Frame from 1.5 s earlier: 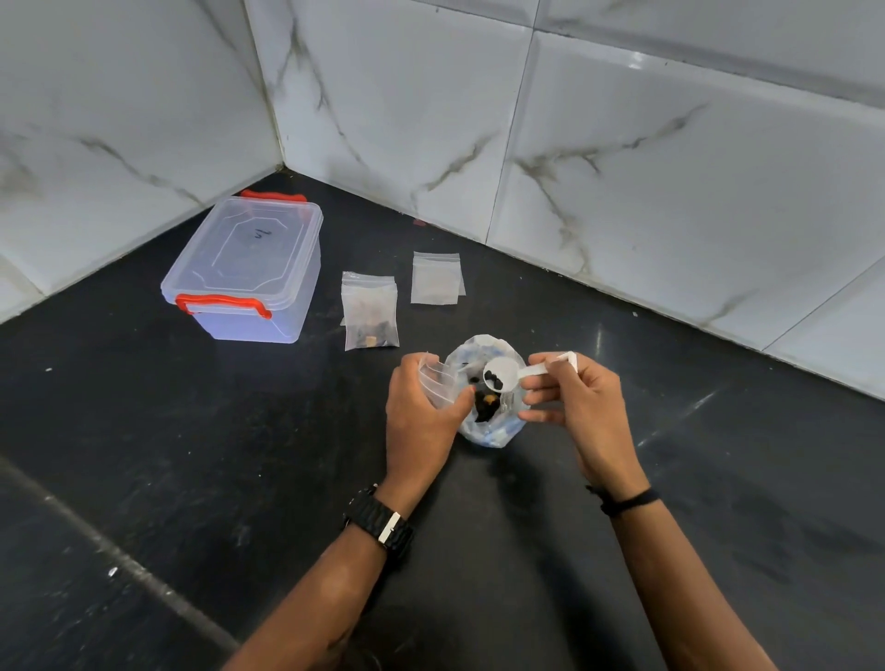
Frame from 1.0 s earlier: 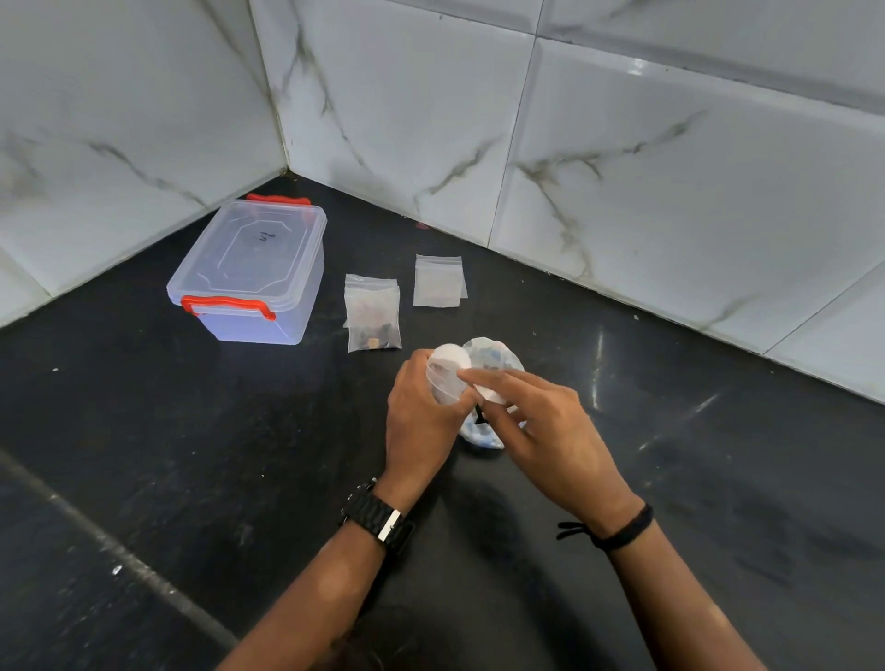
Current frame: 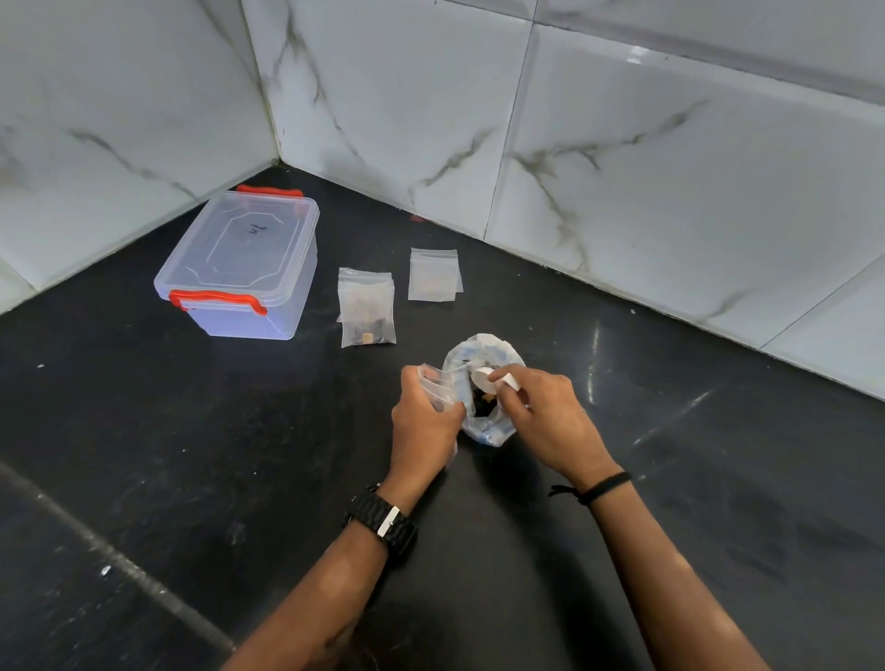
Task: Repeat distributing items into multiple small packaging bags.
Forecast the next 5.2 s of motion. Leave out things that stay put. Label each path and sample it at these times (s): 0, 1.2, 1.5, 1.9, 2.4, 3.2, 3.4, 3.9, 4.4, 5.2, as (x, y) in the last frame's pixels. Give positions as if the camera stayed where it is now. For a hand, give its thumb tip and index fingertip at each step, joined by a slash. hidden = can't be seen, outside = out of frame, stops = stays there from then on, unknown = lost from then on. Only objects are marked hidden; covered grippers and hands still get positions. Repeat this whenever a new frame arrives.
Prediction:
white plastic measuring scoop: (495, 379) (505, 389) (512, 388) (511, 388) (505, 392) (517, 389) (521, 377) (463, 377) (505, 359) hidden
small clear zip bag with dark bits: (438, 392) (439, 394) (441, 392) (439, 389) (432, 390) (427, 390) (436, 393) (438, 385) (426, 381) (455, 415)
left hand: (459, 400)/(439, 375) (449, 396)/(438, 373) (454, 395)/(443, 373) (453, 395)/(444, 370) (450, 395)/(442, 371) (461, 391)/(435, 369) (469, 397)/(442, 369) (477, 389)/(445, 358) (450, 376)/(436, 349) (471, 385)/(468, 388)
right hand: (502, 379)/(491, 381) (512, 375)/(510, 395) (532, 378)/(515, 386) (531, 380)/(510, 384) (525, 386)/(503, 390) (542, 379)/(521, 384) (547, 367)/(524, 369) (478, 399)/(455, 367) (517, 369)/(503, 354) (485, 385)/(489, 381)

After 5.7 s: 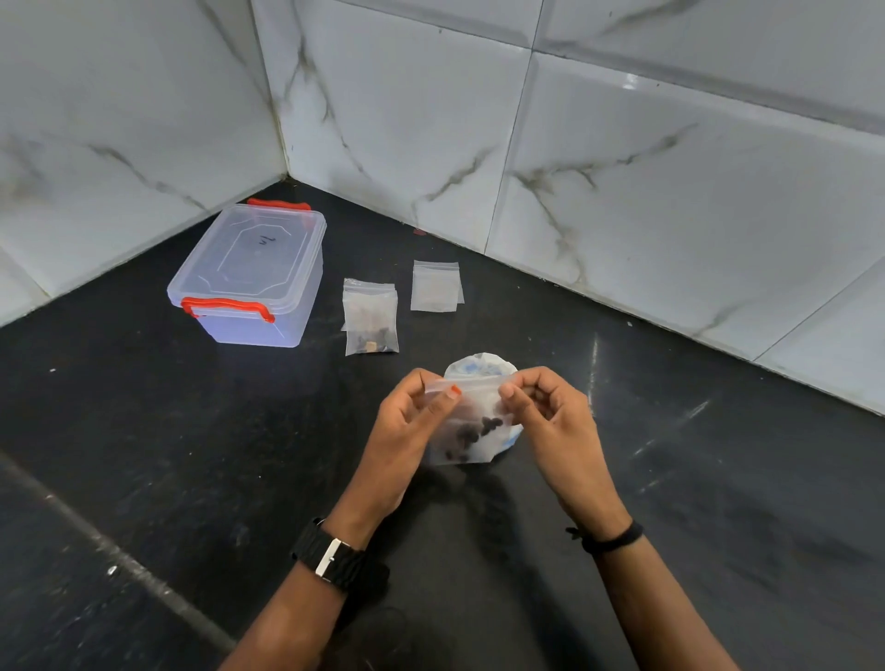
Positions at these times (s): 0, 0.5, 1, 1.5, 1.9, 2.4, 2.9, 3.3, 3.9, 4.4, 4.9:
small clear zip bag with dark bits: (467, 421) (468, 416) (457, 427) (455, 435) (454, 428) (444, 407) (384, 358) (369, 333) (369, 342) stops
small clear zip bag: (434, 286) (434, 286) (434, 286) (434, 286) (434, 286) (434, 286) (434, 286) (434, 286) (434, 286) (438, 287) (462, 289)
left hand: (464, 387)/(460, 396) (444, 388)/(456, 396) (454, 384)/(462, 388) (455, 393)/(461, 399) (460, 385)/(454, 395) (418, 364)/(437, 366) (360, 335)/(361, 332) (360, 337)/(354, 302) (417, 285)/(412, 282) (412, 284)/(408, 285) (432, 288)/(438, 280)
right hand: (500, 385)/(498, 395) (494, 391)/(495, 407) (482, 387)/(473, 393) (460, 400)/(456, 399) (460, 392)/(454, 389) (474, 369)/(454, 372) (411, 320)/(416, 315) (388, 337)/(381, 314) (433, 291)/(432, 280) (455, 299)/(460, 287) (467, 309)/(473, 281)

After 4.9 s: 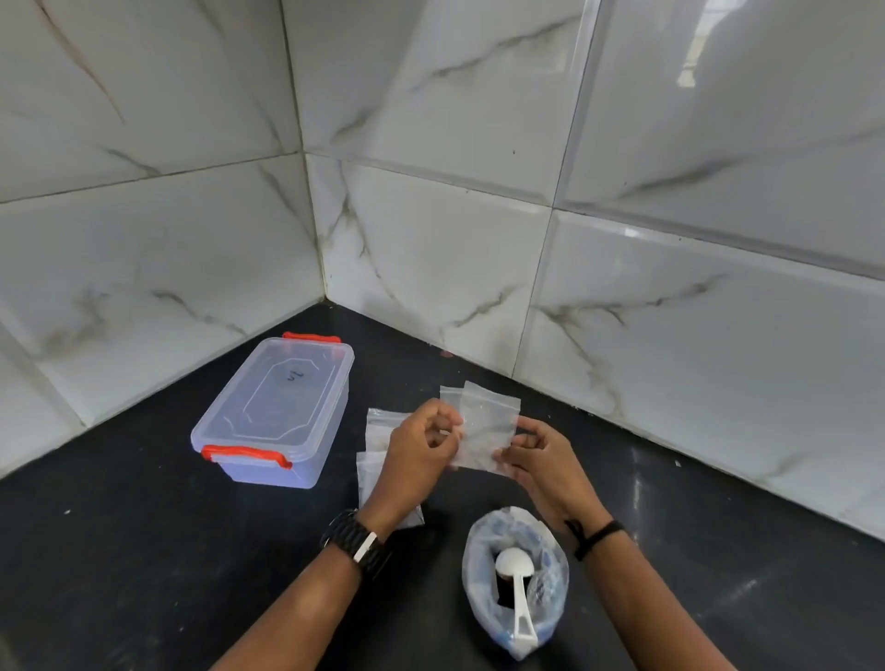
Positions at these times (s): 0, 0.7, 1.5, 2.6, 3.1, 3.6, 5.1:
white plastic measuring scoop: (519, 589) (519, 589) (519, 589) (519, 589) (519, 589) hidden (529, 566)
small clear zip bag: (488, 429) (481, 548) (461, 550) (483, 550) (480, 582) (479, 588) (464, 570)
left hand: (456, 432)/(462, 425) (474, 556)/(483, 542) (472, 573)/(478, 554) (468, 569)/(468, 574) (520, 640)/(488, 503) (507, 615)/(483, 521) (500, 583)/(464, 551)
right hand: (493, 455)/(499, 420) (505, 535)/(510, 547) (481, 582)/(474, 567) (503, 568)/(509, 570) (478, 589)/(471, 580) (490, 587)/(467, 560) (534, 585)/(521, 570)

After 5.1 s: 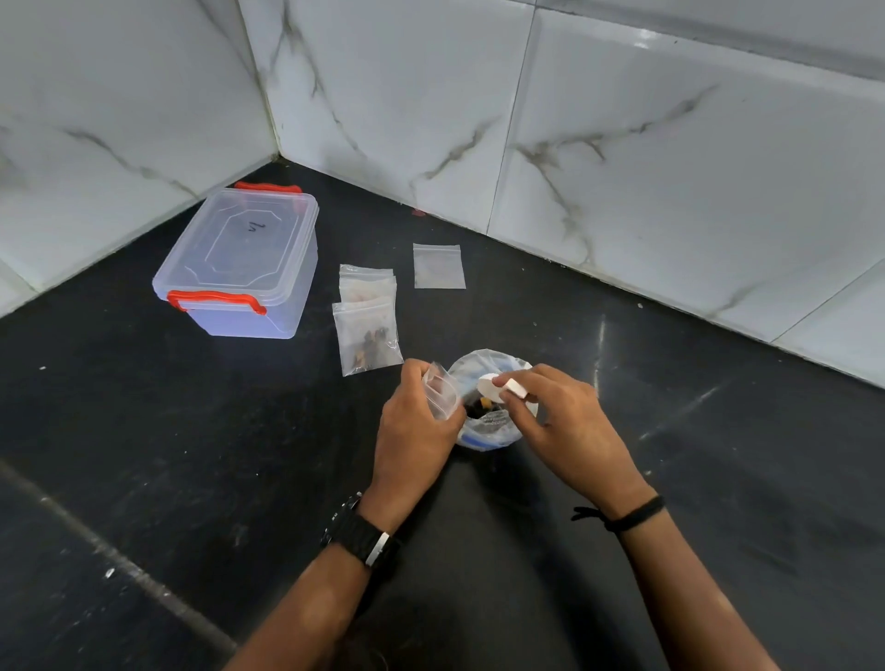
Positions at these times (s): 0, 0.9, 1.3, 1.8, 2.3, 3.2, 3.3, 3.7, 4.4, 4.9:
white plastic measuring scoop: (501, 387) (500, 397) (501, 396) (510, 399) (522, 386) (455, 392) (461, 387) (505, 381) (500, 401) (506, 401)
left hand: (474, 397)/(441, 373) (464, 408)/(440, 382) (468, 409)/(445, 388) (463, 402)/(441, 379) (475, 401)/(446, 371) (475, 380)/(446, 362) (473, 382)/(446, 366) (475, 398)/(436, 378) (462, 412)/(438, 387) (467, 407)/(438, 386)
right hand: (504, 392)/(492, 383) (508, 413)/(490, 394) (503, 393)/(494, 396) (520, 389)/(510, 403) (535, 373)/(523, 380) (484, 419)/(454, 378) (489, 416)/(465, 374) (520, 379)/(505, 371) (499, 397)/(493, 407) (516, 390)/(515, 414)

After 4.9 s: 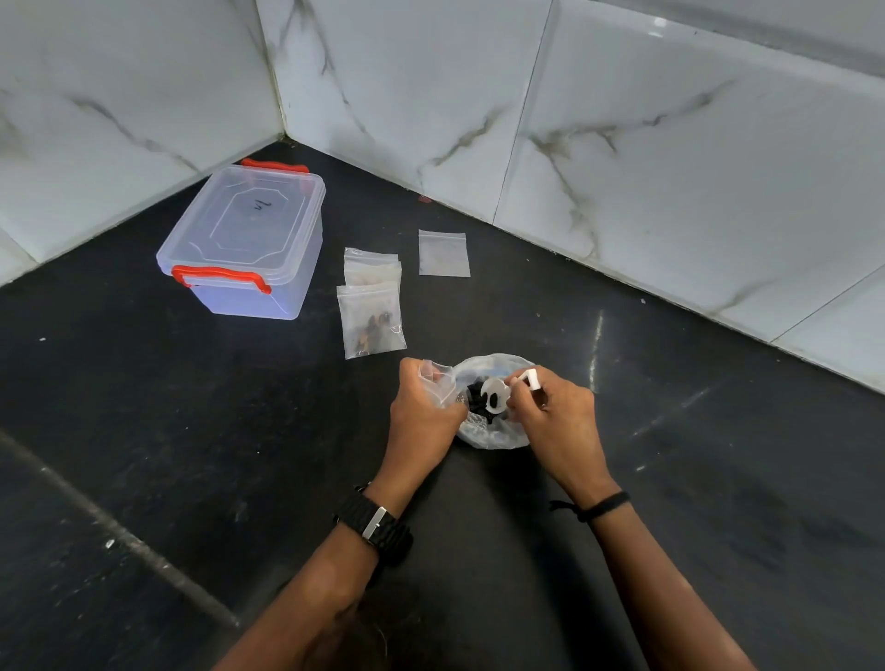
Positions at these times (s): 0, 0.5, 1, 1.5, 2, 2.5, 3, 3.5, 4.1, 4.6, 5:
white plastic measuring scoop: (509, 389) (511, 390) (519, 391) (469, 372) (517, 370) (503, 395) (508, 397) stops
left hand: (469, 394)/(441, 372) (467, 392)/(441, 367) (464, 390)/(438, 368) (473, 380)/(452, 356) (466, 385)/(431, 367) (466, 405)/(436, 380) stops
right hand: (519, 378)/(517, 402) (524, 378)/(510, 389) (542, 382)/(523, 386) (486, 399)/(465, 364) (529, 368)/(513, 360) (507, 400)/(495, 396) (521, 384)/(512, 402) (526, 385)/(511, 396) (528, 383)/(518, 397) (531, 389)/(511, 394) (532, 388)/(511, 393)

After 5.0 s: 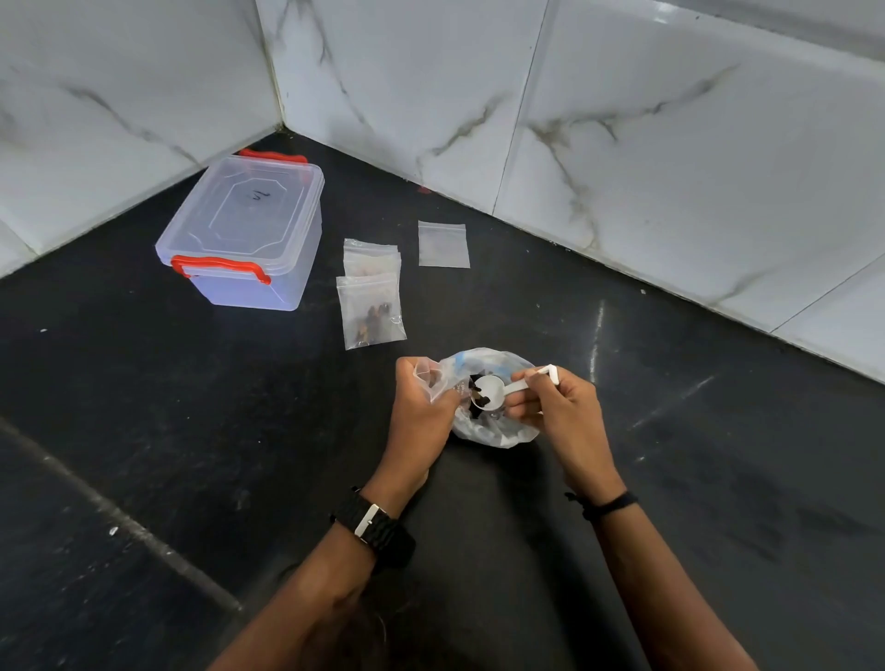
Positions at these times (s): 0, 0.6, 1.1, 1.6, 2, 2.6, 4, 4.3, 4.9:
white plastic measuring scoop: (510, 386) (526, 373) (465, 364) (507, 369) (498, 389) (504, 386) (466, 372) (494, 351) (488, 391)
left hand: (459, 392)/(438, 369) (462, 381)/(436, 356) (470, 370)/(439, 345) (462, 381)/(423, 361) (477, 396)/(431, 378) (461, 400)/(435, 374) (472, 373)/(442, 348) (462, 372)/(425, 342) (431, 352)/(439, 347)
right hand: (532, 377)/(510, 383) (550, 360)/(528, 364) (486, 402)/(460, 355) (519, 367)/(504, 359) (502, 392)/(490, 381) (517, 382)/(506, 394) (479, 398)/(458, 362) (511, 362)/(498, 338) (476, 408)/(479, 377)

